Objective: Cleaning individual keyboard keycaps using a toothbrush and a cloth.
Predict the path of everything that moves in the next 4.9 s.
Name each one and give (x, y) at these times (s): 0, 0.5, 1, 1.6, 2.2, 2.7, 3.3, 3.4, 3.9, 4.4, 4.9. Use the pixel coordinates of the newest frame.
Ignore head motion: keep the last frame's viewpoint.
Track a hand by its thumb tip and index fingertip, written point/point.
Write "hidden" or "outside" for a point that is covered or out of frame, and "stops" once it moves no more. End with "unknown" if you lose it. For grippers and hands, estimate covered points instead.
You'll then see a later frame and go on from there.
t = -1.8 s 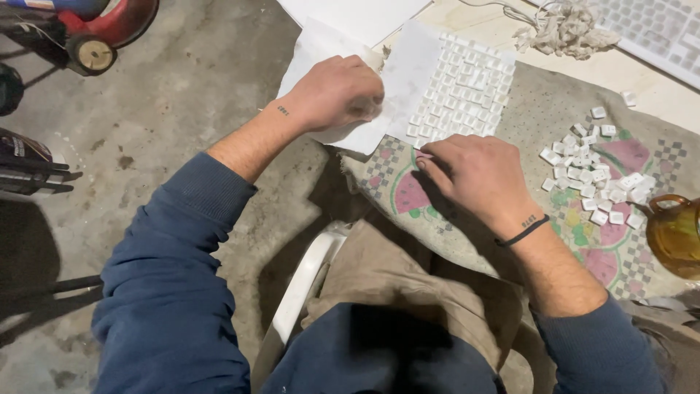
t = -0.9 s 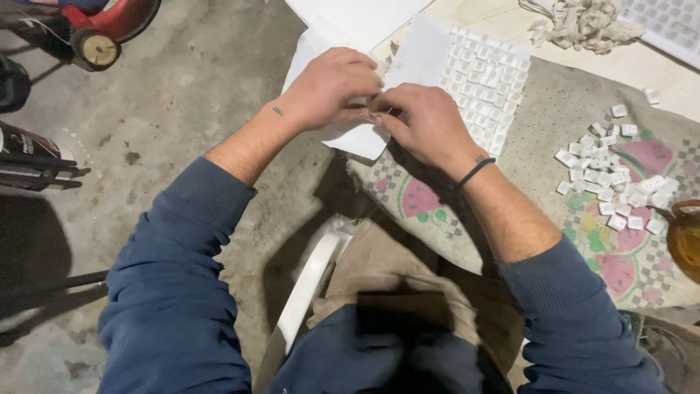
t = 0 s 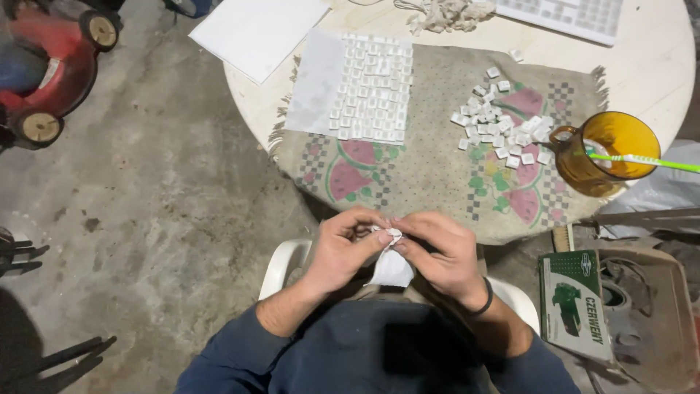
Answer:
white paper towel: (390, 263) (418, 279) (434, 270) (438, 254) (424, 261) (425, 267) (416, 265) (421, 269) (447, 255) (448, 254) (438, 262)
white keycap: (394, 234) (422, 253) (441, 249) hidden hidden (423, 245) (421, 234) (420, 238) (433, 256) (427, 245) (429, 240)
left hand: (385, 240)/(387, 228) (409, 257)/(413, 247) (428, 253)/(432, 244) (420, 260)/(419, 250) (418, 267)/(417, 239) (410, 246)/(413, 237) (407, 236)/(413, 227) (406, 237)/(411, 227) (431, 265)/(434, 234) (423, 256)/(425, 237) (412, 249)/(423, 239)
right hand: (396, 245)/(397, 222) (423, 260)/(431, 240) (443, 251)/(448, 232) (427, 257)/(440, 252) (428, 260)/(441, 255) (418, 267)/(437, 260) (424, 264)/(442, 248) (426, 259)/(440, 248) (468, 237)/(474, 230) (475, 226)/(487, 213) (428, 252)/(440, 237)

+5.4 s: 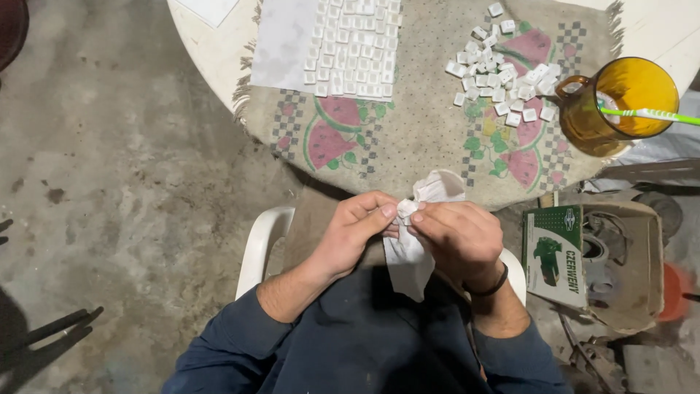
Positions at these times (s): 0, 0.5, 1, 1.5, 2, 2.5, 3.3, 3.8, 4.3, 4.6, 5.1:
white paper towel: (413, 239) (407, 232) (390, 249) (387, 254) (383, 255) (388, 252) (385, 264) (355, 227) (225, 35) (216, 14) (216, 14)
white keycap: (406, 209) (401, 218) (420, 146) (316, 87) (318, 83) (312, 84) (318, 73) stops
white keycap: (453, 68) (453, 68) (453, 68) (453, 68) (453, 68) (453, 68) (453, 68) (453, 68) (453, 68) (453, 68) (464, 47)
green and white toothbrush: (665, 115) (665, 115) (665, 115) (665, 115) (665, 115) (665, 115) (665, 115) (665, 115) (665, 115) (665, 115) (644, 114)
left hand: (389, 209)/(402, 212) (386, 222)/(399, 220) (362, 233)/(371, 229) (368, 242)/(379, 237) (365, 243)/(377, 239) (370, 240)/(378, 237) (369, 260)/(378, 241) (332, 188)/(339, 179) outside outside (443, 59)/(451, 47)
right hand: (408, 224)/(417, 217) (408, 225)/(416, 215) (424, 155)/(432, 140) (332, 99)/(335, 76) (333, 92)/(337, 77) (329, 83)/(314, 72) (408, 250)/(392, 231) (435, 231)/(439, 198) (505, 207)/(506, 181) (638, 153)/(652, 125) (696, 124)/(680, 94)

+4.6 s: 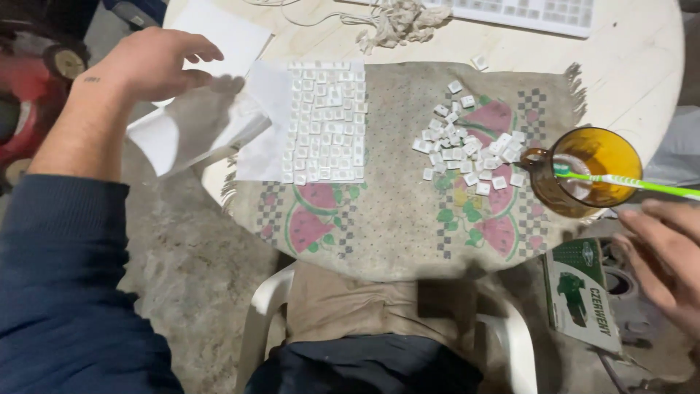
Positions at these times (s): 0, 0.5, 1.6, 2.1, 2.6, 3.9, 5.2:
white keycap: (419, 144) (427, 141) (404, 183) (425, 253) (402, 236) (418, 239) (407, 246)
green and white toothbrush: (632, 183) (629, 186) (660, 196) (451, 258) (440, 266) (444, 257) (459, 262)
left hand: (211, 85)/(219, 61) (407, 157)/(414, 144) (404, 192)/(414, 174) (417, 261)/(430, 242) (400, 247)/(413, 226) (414, 256)/(426, 233) (403, 260)/(420, 247)
right hand: (623, 241)/(631, 215) (682, 210)/(660, 176) (687, 212)/outside (472, 287)/(471, 277) (458, 291)/(462, 280) (455, 286)/(461, 274) (474, 292)/(481, 280)

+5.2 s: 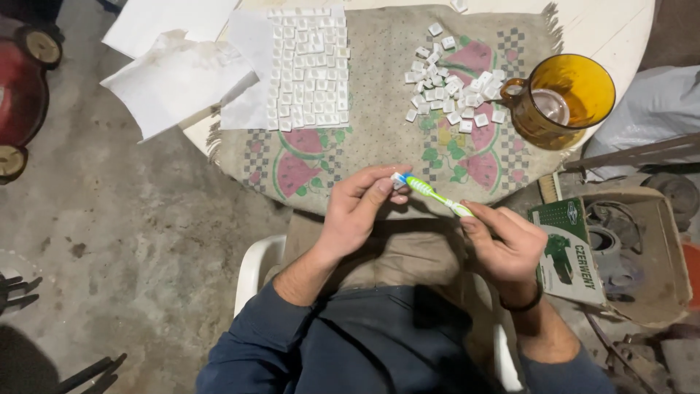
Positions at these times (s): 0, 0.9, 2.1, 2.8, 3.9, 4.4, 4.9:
white keycap: (397, 180) (393, 185) (391, 183) (381, 198) (368, 198) (373, 192) (376, 196)
green and white toothbrush: (451, 204) (439, 216) (437, 214) (428, 221) (409, 229) (416, 234) (414, 227)
left hand: (392, 187)/(409, 175) (401, 198)/(401, 176) (385, 190)/(396, 182) (375, 200)/(381, 187) (373, 210)/(383, 175) (368, 202)/(385, 183) (374, 205)/(385, 188)
right hand: (463, 217)/(469, 204) (448, 227)/(453, 215) (442, 224)/(448, 213) (442, 236)/(442, 225) (416, 244)/(418, 227) (426, 252)/(425, 236) (420, 241)/(421, 221)

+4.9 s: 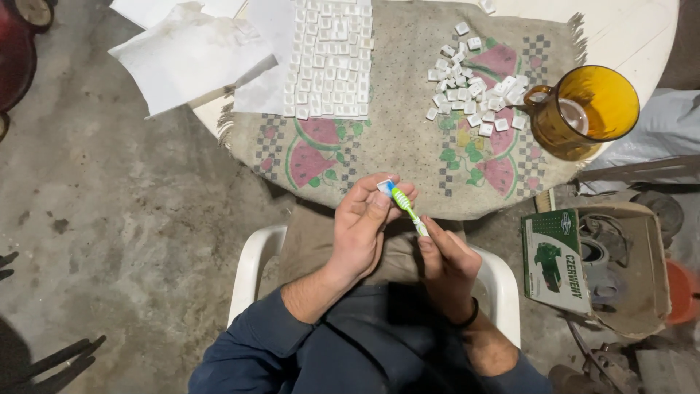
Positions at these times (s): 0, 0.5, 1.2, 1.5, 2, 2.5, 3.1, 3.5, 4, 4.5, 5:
white keycap: (385, 187) (394, 190) (401, 204) (402, 203) (412, 199) (406, 210) (405, 210) (400, 209) (405, 213) (405, 205) (410, 214)
green and white toothbrush: (418, 222) (422, 220) (445, 228) (439, 226) (447, 221) (441, 228) (445, 230) (452, 236) (451, 238) (436, 233) (439, 237)
left hand: (383, 196)/(395, 180) (392, 196)/(406, 194) (401, 207)/(402, 215) (401, 207)/(407, 213) (404, 208)/(412, 194) (403, 215)/(406, 215) (404, 217)/(407, 218) (397, 215)/(401, 213) (403, 219)/(407, 212) (409, 219)/(413, 210) (411, 221)/(416, 215)
right hand: (423, 236)/(426, 216) (429, 234)/(432, 214) (455, 238)/(457, 220) (447, 237)/(451, 219) (453, 235)/(457, 216) (449, 241)/(450, 222) (452, 245)/(454, 225) (458, 253)/(460, 232) (457, 252)/(457, 231) (440, 248)/(444, 229) (443, 250)/(445, 230)

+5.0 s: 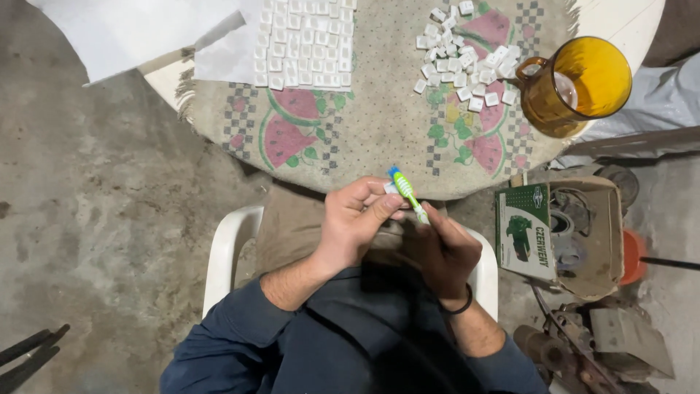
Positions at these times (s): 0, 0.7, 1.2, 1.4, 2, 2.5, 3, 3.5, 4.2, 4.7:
white paper towel: (137, 28) (137, 28) (137, 28) (137, 28) (137, 28) (137, 28) (137, 28) (137, 28) outside outside
white keycap: (390, 188) (383, 193) (384, 178) (380, 172) (384, 171) (383, 172) (361, 156) (218, 77) outside outside
green and white toothbrush: (419, 211) (434, 211) (423, 213) (416, 211) (423, 210) (416, 205) (448, 205) (468, 136) stops
left hand: (392, 195)/(397, 188) (382, 203)/(387, 203) (383, 193)/(392, 183) (381, 185)/(391, 173) (386, 184)/(397, 172) (384, 185)/(396, 176) (359, 169)/(372, 157) (221, 90)/(215, 79) outside outside
right hand: (423, 224)/(426, 203) (443, 224)/(443, 201) (434, 227)/(434, 207) (425, 225)/(425, 205) (431, 222)/(431, 203) (418, 218)/(424, 198) (449, 217)/(455, 201) (486, 158)/(496, 155) (247, 31)/(231, 3) (265, 53)/(257, 39)

